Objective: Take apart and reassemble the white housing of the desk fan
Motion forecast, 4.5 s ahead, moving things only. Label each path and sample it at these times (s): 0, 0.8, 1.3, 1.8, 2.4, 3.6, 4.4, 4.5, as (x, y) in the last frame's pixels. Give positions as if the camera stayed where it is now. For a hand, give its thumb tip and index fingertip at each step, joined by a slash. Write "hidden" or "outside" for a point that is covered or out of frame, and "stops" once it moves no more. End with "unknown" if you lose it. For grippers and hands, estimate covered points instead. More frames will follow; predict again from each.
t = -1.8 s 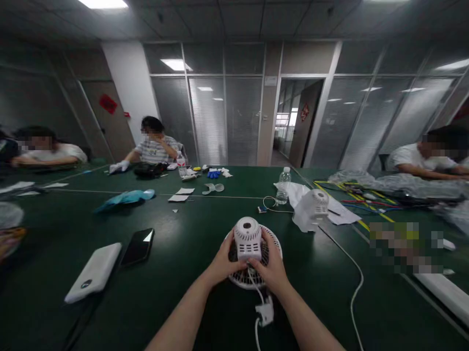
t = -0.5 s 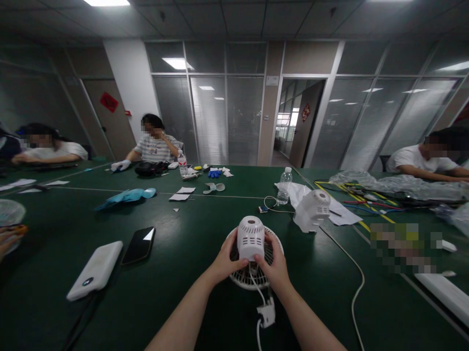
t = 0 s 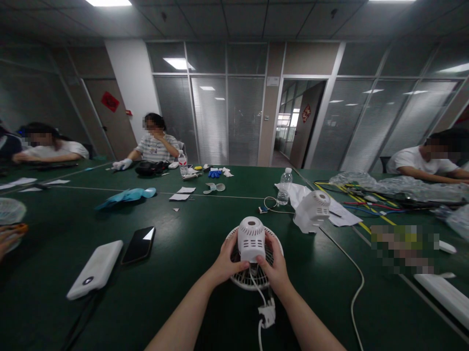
left hand: (249, 264)/(240, 230) (249, 257)/(240, 229) (248, 260)/(239, 228) (244, 254)/(240, 229) (243, 255)/(241, 231) (246, 256)/(237, 229) (250, 261)/(238, 229) (250, 264)/(238, 229)

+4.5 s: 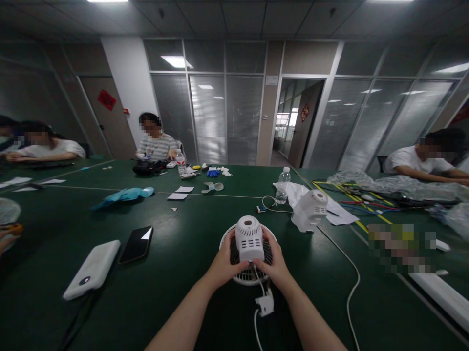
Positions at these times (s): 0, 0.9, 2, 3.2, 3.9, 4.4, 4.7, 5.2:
left hand: (248, 263)/(236, 228) (245, 265)/(237, 229) (245, 266)/(235, 228) (247, 264)/(239, 230) (246, 262)/(240, 229) (227, 240)/(223, 224) (244, 259)/(237, 231) (243, 262)/(237, 232)
right hand: (255, 259)/(264, 229) (253, 262)/(262, 231) (253, 263)/(261, 228) (256, 260)/(261, 229) (259, 259)/(261, 228) (276, 237)/(275, 224) (259, 253)/(261, 232) (260, 252)/(261, 233)

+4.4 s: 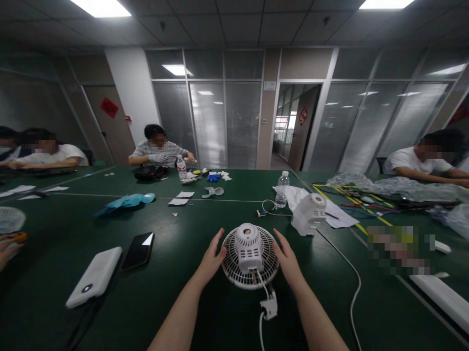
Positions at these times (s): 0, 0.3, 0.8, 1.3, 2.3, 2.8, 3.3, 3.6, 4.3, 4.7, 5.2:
white vented motor cover: (248, 246) (247, 243) (249, 244) (249, 245) (249, 246) (244, 244) (246, 248) (250, 254) (362, 278) (367, 268) (368, 255)
white fan grille with motor: (251, 258) (250, 258) (249, 258) (247, 257) (243, 262) (239, 265) (240, 268) (240, 275) (345, 291) (349, 283) (350, 282)
left hand: (226, 245)/(223, 228) (244, 263)/(237, 236) (243, 266)/(237, 237) (240, 275)/(237, 235) (241, 263)/(238, 235) (236, 261)/(234, 237) (237, 265)/(235, 241) (218, 245)/(220, 238) (214, 243)/(216, 239) stops
right hand: (275, 241)/(275, 228) (258, 257)/(260, 236) (259, 256)/(260, 237) (252, 264)/(264, 234) (257, 264)/(259, 233) (255, 267)/(257, 240) (253, 268)/(256, 246) (257, 276)/(263, 257) (362, 295)/(383, 301) (366, 278)/(397, 273) (367, 263)/(394, 256)

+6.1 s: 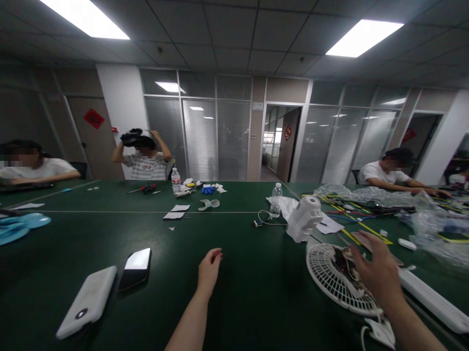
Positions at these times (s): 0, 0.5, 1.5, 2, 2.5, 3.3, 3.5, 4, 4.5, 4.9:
white vented motor cover: (310, 210) (310, 210) hidden hidden (261, 209) (239, 209) (238, 210) (237, 209) (238, 206) (254, 204)
white fan grille with motor: (343, 277) (305, 277) (246, 276) stops
stack of white motor covers: (301, 222) (301, 222) hidden hidden (255, 221) (237, 224) stops
left hand: (219, 254)/(221, 250) (222, 256)/(224, 252) (226, 255)/(227, 247) (227, 254)/(228, 247) (228, 253)/(229, 247) (230, 258)/(231, 247) (232, 258)/(233, 248) (232, 259)/(236, 252) (243, 282)/(235, 246) (243, 277)/(236, 248)

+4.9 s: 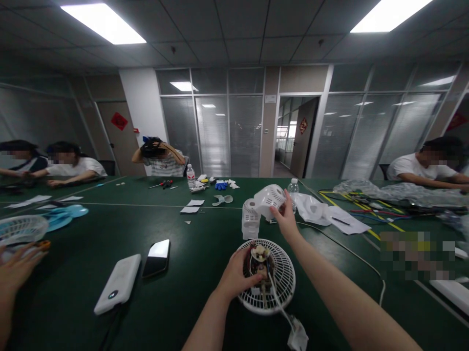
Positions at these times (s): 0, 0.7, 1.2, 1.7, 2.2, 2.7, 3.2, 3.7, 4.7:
white vented motor cover: (270, 201) (271, 237) (265, 250) (265, 254) (265, 254) stops
white fan grille with motor: (264, 276) (271, 273) (269, 279) (271, 290) stops
left hand: (260, 276)/(252, 245) (264, 271)/(255, 244) (246, 249)/(247, 241) (256, 265)/(252, 242) (259, 272)/(253, 243) (265, 278)/(256, 245) (266, 278)/(256, 245) (269, 281)/(255, 243) (270, 284)/(258, 244)
right hand: (272, 207)/(285, 191) (284, 235)/(282, 223) (271, 252)/(276, 230) (268, 262)/(275, 236) (267, 264)/(274, 237) (268, 267)/(275, 238) (269, 265)/(275, 238) (270, 264)/(276, 237) (268, 270)/(276, 237)

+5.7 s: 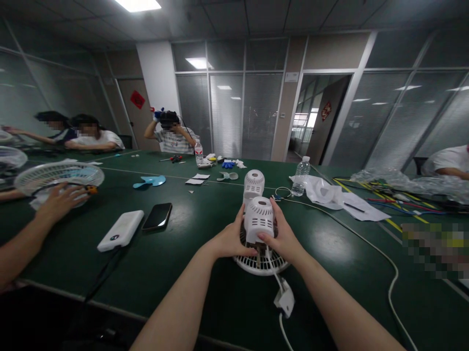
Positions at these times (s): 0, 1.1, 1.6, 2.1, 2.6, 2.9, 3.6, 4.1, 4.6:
left hand: (256, 254)/(243, 203) (258, 242)/(248, 204) (258, 237)/(248, 205) (255, 231)/(247, 204) (254, 230)/(250, 206) (253, 226)/(249, 206) (251, 226)/(250, 206) (255, 239)/(248, 206) (256, 241)/(249, 207)

